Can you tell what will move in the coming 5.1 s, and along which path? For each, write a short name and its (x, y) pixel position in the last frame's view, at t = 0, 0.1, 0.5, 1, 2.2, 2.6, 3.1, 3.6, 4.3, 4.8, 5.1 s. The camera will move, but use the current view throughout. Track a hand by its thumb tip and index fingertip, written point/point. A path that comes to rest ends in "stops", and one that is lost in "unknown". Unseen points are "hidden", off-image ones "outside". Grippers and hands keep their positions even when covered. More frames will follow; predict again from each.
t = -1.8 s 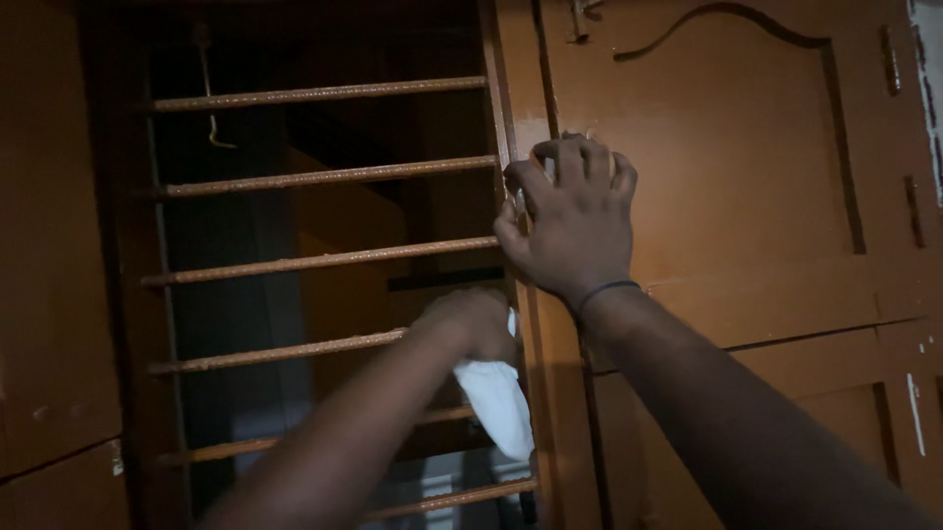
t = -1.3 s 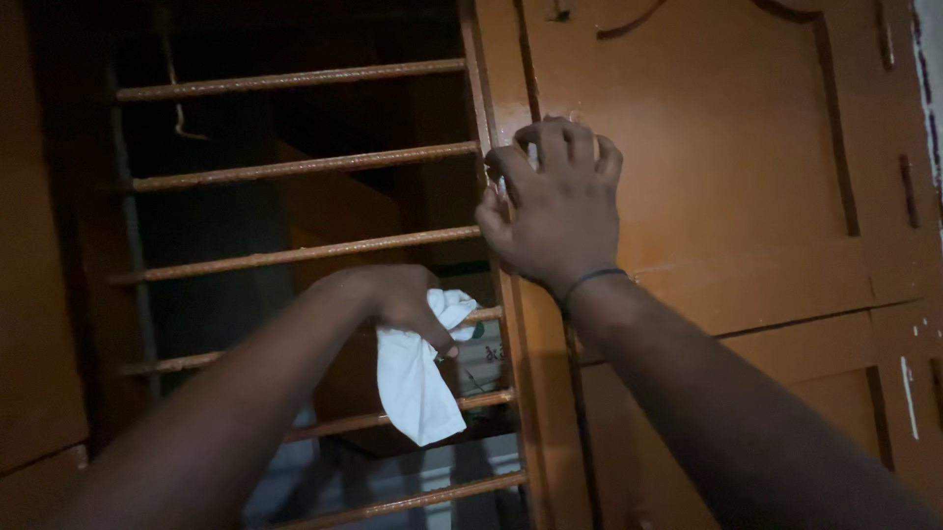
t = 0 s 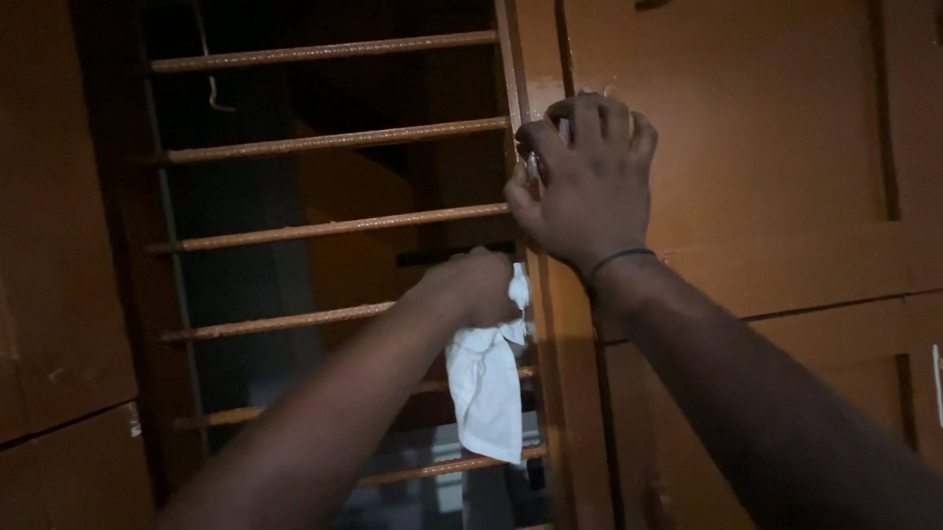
white cloth: (485, 375) (485, 374) (512, 413) (498, 410) (463, 378) (427, 388) (384, 387) (361, 380) (211, 424) (183, 427) (199, 423)
left hand: (515, 318)/(496, 290) (515, 318)/(500, 289) (507, 289)/(506, 277) (515, 301)/(509, 280) (514, 310)/(486, 308) (472, 317)/(443, 297) (443, 321)/(414, 300) (424, 318)/(406, 324) (284, 347)/(259, 334) (204, 349)/(196, 302) (243, 362)/(248, 334)
right hand: (525, 180)/(534, 136) (524, 170)/(532, 133) (528, 173)/(537, 140) (531, 170)/(540, 144) (533, 172)/(540, 143) (537, 171)/(542, 141) (536, 170)/(543, 144) (532, 165)/(542, 140) (536, 172)/(541, 144) stops

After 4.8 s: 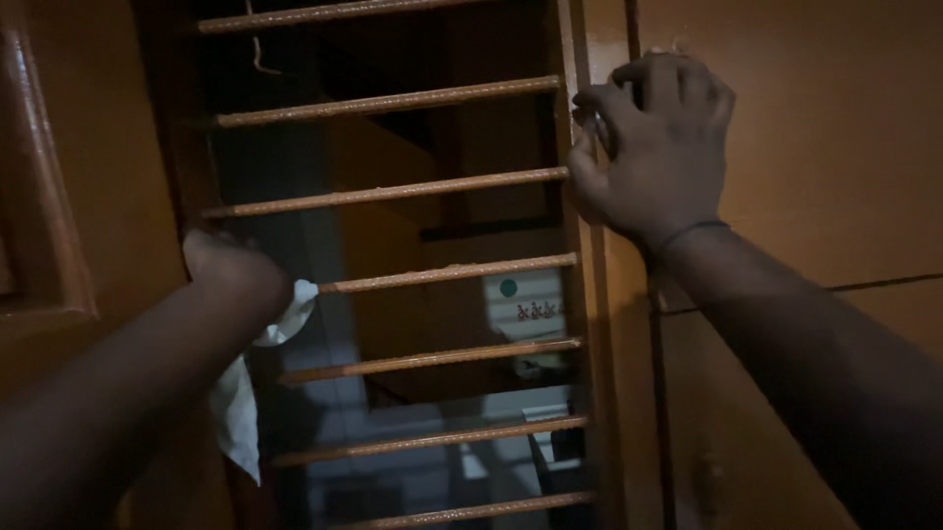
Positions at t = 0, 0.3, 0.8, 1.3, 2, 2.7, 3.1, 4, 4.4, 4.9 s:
white cloth: (240, 386) (256, 383) (479, 352) (477, 377) (545, 392) (511, 397) (529, 403) (540, 405) (554, 442) (546, 412)
left hand: (257, 314)/(248, 271) (293, 328)/(297, 302) (542, 291)/(530, 270) (519, 334)/(524, 305) (555, 283)/(543, 296) (555, 340)/(573, 303) (551, 365)/(550, 321) (566, 338)/(571, 355) (560, 367)/(561, 340) (570, 339)/(557, 359)

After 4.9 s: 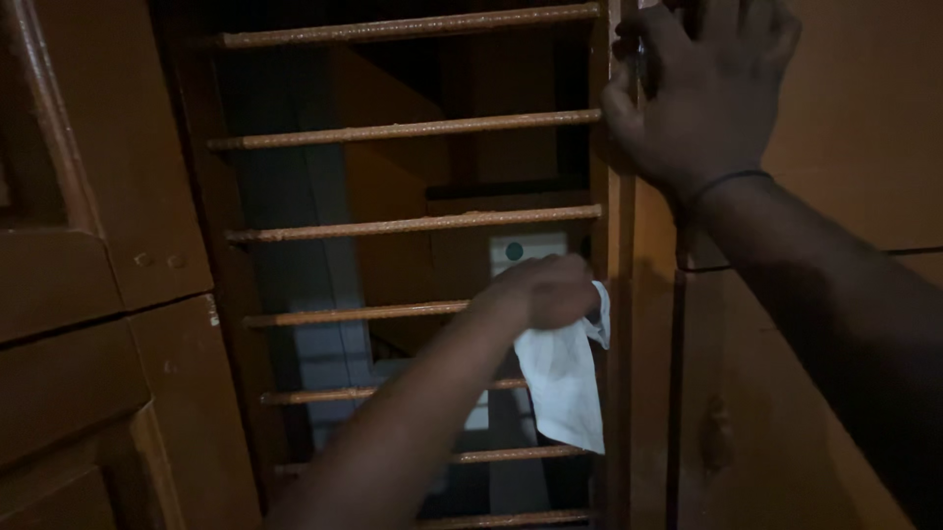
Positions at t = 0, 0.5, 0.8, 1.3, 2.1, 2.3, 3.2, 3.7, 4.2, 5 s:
white cloth: (561, 368) (571, 345) (565, 355) (553, 372) (392, 381) (330, 384) (549, 376) (569, 339) (590, 292) (584, 341)
left hand: (592, 295)/(576, 316) (581, 283)/(595, 303) (598, 277)/(594, 290) (597, 312)/(576, 293) (429, 325)/(407, 324) (360, 332)/(346, 326) (606, 341)/(572, 265) (573, 341)/(558, 312) (573, 310)/(569, 297) (605, 313)/(572, 321)
right hand: (648, 91)/(650, 47) (642, 91)/(645, 53) (646, 85)/(641, 50) (644, 88)/(642, 50) (650, 90)/(650, 61) (652, 89)/(652, 57) (639, 97)/(643, 60) (645, 96)/(648, 60) (643, 101)/(646, 67) (651, 99)/(655, 56)

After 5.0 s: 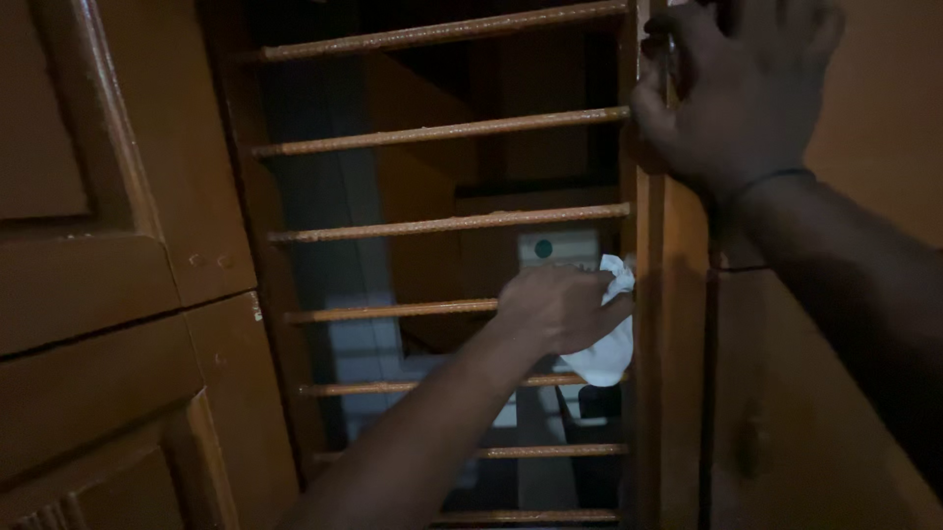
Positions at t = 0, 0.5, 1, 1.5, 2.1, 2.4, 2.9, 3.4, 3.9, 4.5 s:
white cloth: (607, 339) (619, 341) (612, 414) (594, 411) (594, 406) (601, 425) (609, 412) (591, 427) (486, 430) (340, 423)
left hand: (629, 311)/(595, 318) (597, 375)/(618, 331) (607, 400)/(594, 366) (615, 378)/(611, 393) (618, 370)/(600, 400) (618, 405)/(589, 387) (602, 406)/(595, 373) (620, 415)/(590, 392) (515, 417)/(499, 387) (322, 411)/(321, 394)

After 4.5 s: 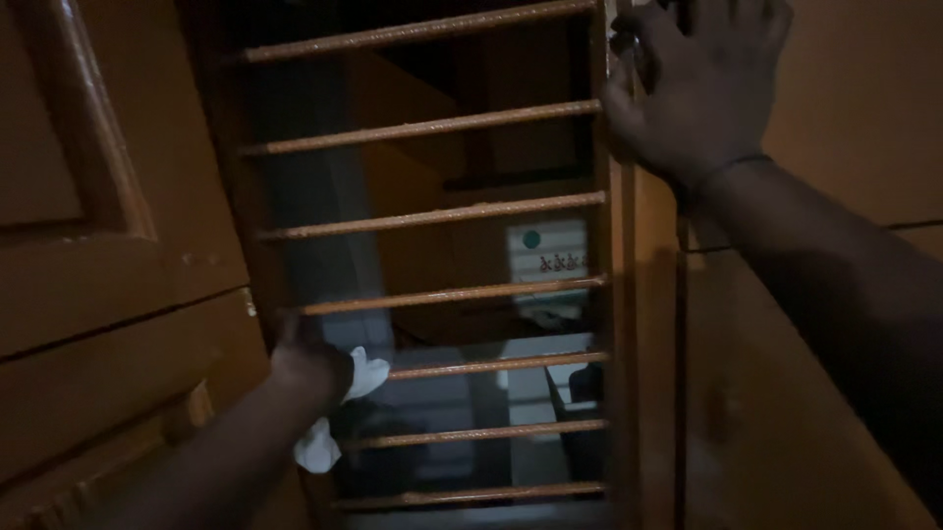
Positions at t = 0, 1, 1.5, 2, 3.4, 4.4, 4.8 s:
white cloth: (333, 412) (333, 393) (337, 396) (425, 428) (490, 483) (457, 498) (450, 494)
left hand: (315, 401)/(313, 384) (328, 389)/(329, 375) (316, 388)/(314, 378) (407, 461)/(401, 434) (490, 469)/(473, 458) (442, 485)/(431, 479) (439, 490)/(427, 471)
right hand: (642, 79)/(645, 43) (644, 84)/(647, 40) (647, 79)/(648, 49) (647, 80)/(647, 43) (597, 405)/(598, 331) (586, 466)/(601, 435) (587, 461)/(602, 446)

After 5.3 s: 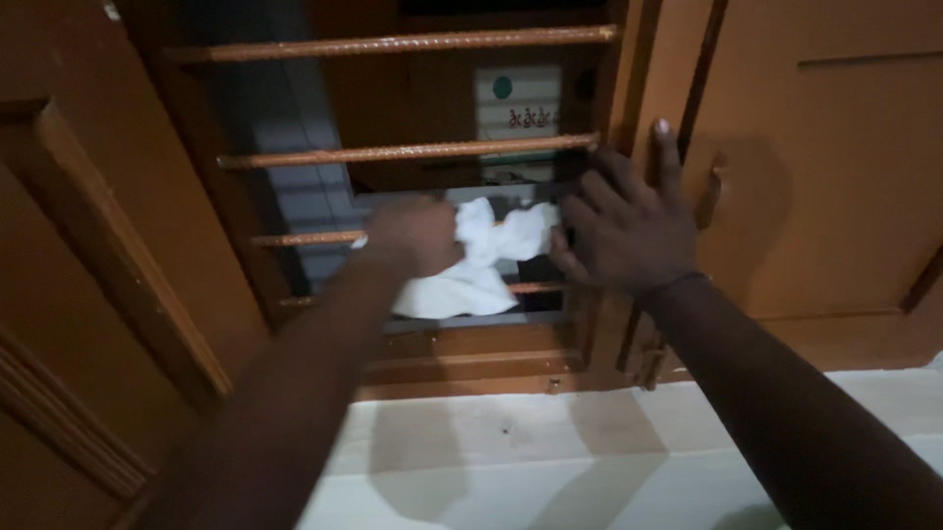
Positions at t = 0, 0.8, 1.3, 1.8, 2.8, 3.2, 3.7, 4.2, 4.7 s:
white cloth: (471, 265) (541, 296) (392, 275) (557, 288) (405, 252) (579, 305) (595, 347) (569, 310) (564, 339)
left hand: (453, 254)/(429, 253) (558, 252)/(545, 233) (356, 258)/(340, 258) (542, 245)/(534, 225) (359, 236)/(342, 253) (534, 259)/(542, 216) (562, 267)/(567, 259) (555, 280)/(523, 236) (566, 282)/(568, 258)

